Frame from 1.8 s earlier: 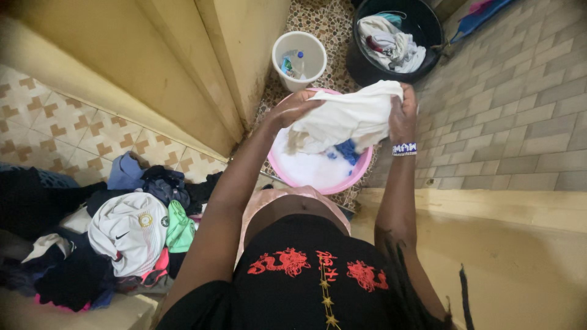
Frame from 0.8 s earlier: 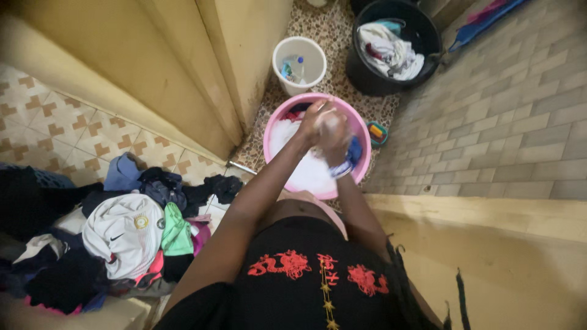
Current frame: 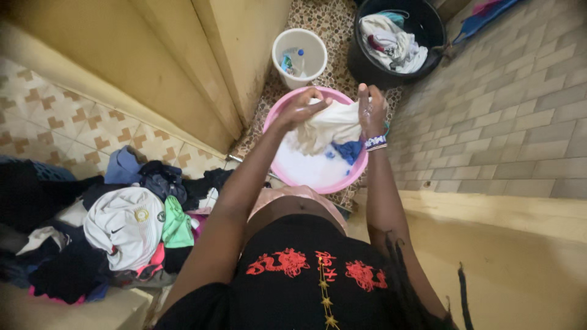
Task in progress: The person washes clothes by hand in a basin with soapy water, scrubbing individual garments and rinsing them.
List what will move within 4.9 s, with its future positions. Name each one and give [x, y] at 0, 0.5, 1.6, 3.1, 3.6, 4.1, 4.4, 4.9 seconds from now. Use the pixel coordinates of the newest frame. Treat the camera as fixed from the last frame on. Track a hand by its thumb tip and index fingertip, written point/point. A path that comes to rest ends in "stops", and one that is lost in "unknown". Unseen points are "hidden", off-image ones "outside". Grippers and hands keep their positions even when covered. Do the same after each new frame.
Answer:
white garment: [330, 124] [334, 109] [321, 130] [299, 185] [308, 169] [304, 165] stops
left hand: [329, 104]/[325, 100] [324, 110]/[323, 100] [327, 121]/[331, 131] [299, 191]/[296, 190] [306, 175]/[303, 177] [314, 167]/[310, 172] [309, 164]/[309, 168] [309, 156]/[310, 160]
right hand: [361, 85]/[364, 96] [351, 110]/[357, 100] [344, 120]/[341, 135] [308, 192]/[309, 190] [318, 171]/[314, 174] [312, 163]/[316, 167] [303, 161]/[308, 150] [293, 162]/[296, 156]

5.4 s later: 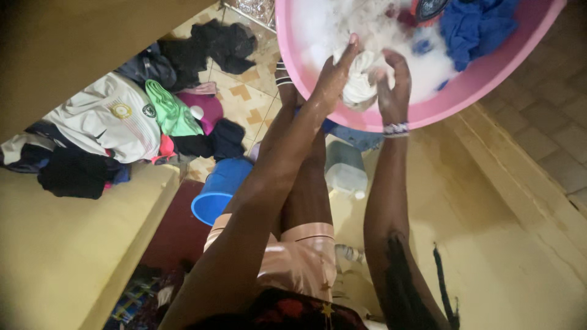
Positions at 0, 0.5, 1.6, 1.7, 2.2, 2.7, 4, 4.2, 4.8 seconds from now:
white garment: [361, 73] [363, 86] [347, 81] [352, 85] [365, 82] [359, 79] [365, 88] [367, 86] [359, 82]
left hand: [356, 49]/[359, 55] [347, 85]/[348, 83] [343, 86]/[336, 84] [342, 88]/[337, 89] [352, 72]/[356, 83] [367, 79]/[356, 80] [350, 52]/[358, 49] [353, 58]/[366, 53] [336, 54]/[349, 50]
right hand: [371, 75]/[382, 59] [363, 89]/[371, 83] [348, 90]/[351, 80] [347, 95]/[352, 88] [374, 105]/[377, 93] [380, 65]/[384, 73] [404, 96]/[402, 107] [407, 89]/[409, 99] [392, 108]/[388, 104]

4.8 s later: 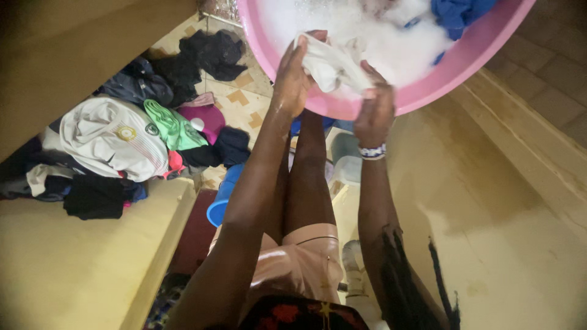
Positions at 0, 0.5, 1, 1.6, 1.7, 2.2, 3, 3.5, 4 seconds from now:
white garment: [334, 66] [347, 89] [337, 72] [351, 86] [356, 59] [327, 66] [343, 76] [338, 62] [346, 48]
left hand: [303, 40]/[321, 33] [331, 68]/[330, 62] [329, 52]/[331, 63] [343, 72]/[336, 74] [347, 35]/[333, 38] [320, 47]/[319, 44] [317, 56]/[321, 56] [328, 53]/[322, 41] [348, 41]/[345, 46]
right hand: [371, 90]/[369, 85] [371, 107]/[386, 94] [343, 87]/[347, 82] [371, 57]/[372, 68] [382, 36]/[384, 44] [347, 57]/[352, 43] [369, 35]/[369, 50] [379, 25]/[376, 31] [325, 66]/[326, 65]

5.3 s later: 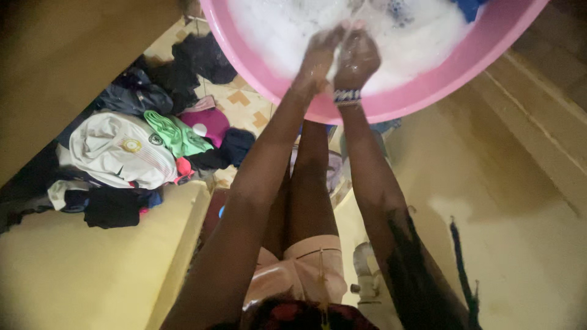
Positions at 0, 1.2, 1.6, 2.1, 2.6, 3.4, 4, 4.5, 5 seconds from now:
white garment: [338, 50] [327, 97] [333, 92] [318, 71] [309, 114] [316, 158] [327, 134] [314, 76] [328, 59]
left hand: [339, 32]/[348, 45] [318, 110]/[330, 111] [336, 73]/[355, 80] [333, 97]/[338, 95] [327, 54]/[338, 55] [310, 144]/[306, 98] [315, 91]/[314, 54] [282, 31]/[256, 20] [333, 72]/[324, 62]
right hand: [337, 40]/[343, 37] [343, 112]/[341, 97] [303, 146]/[316, 147] [324, 101]/[344, 58] [296, 190]/[288, 165] [365, 171]/[343, 155] [379, 177]/[382, 137] [368, 107]/[373, 101] [341, 58]/[337, 49]

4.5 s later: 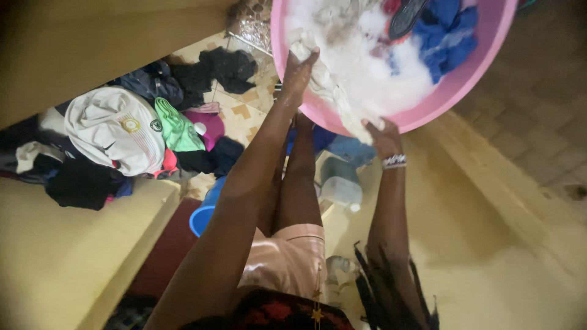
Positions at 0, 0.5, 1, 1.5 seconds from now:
white garment: [332, 90] [334, 88] [358, 90] [345, 87]
left hand: [321, 51]/[299, 41] [343, 93]/[334, 87] [345, 85]/[340, 94] [349, 65]/[349, 73]
right hand: [366, 121]/[369, 119] [341, 93]/[339, 86] [370, 93]/[370, 86] [362, 80]/[360, 77]

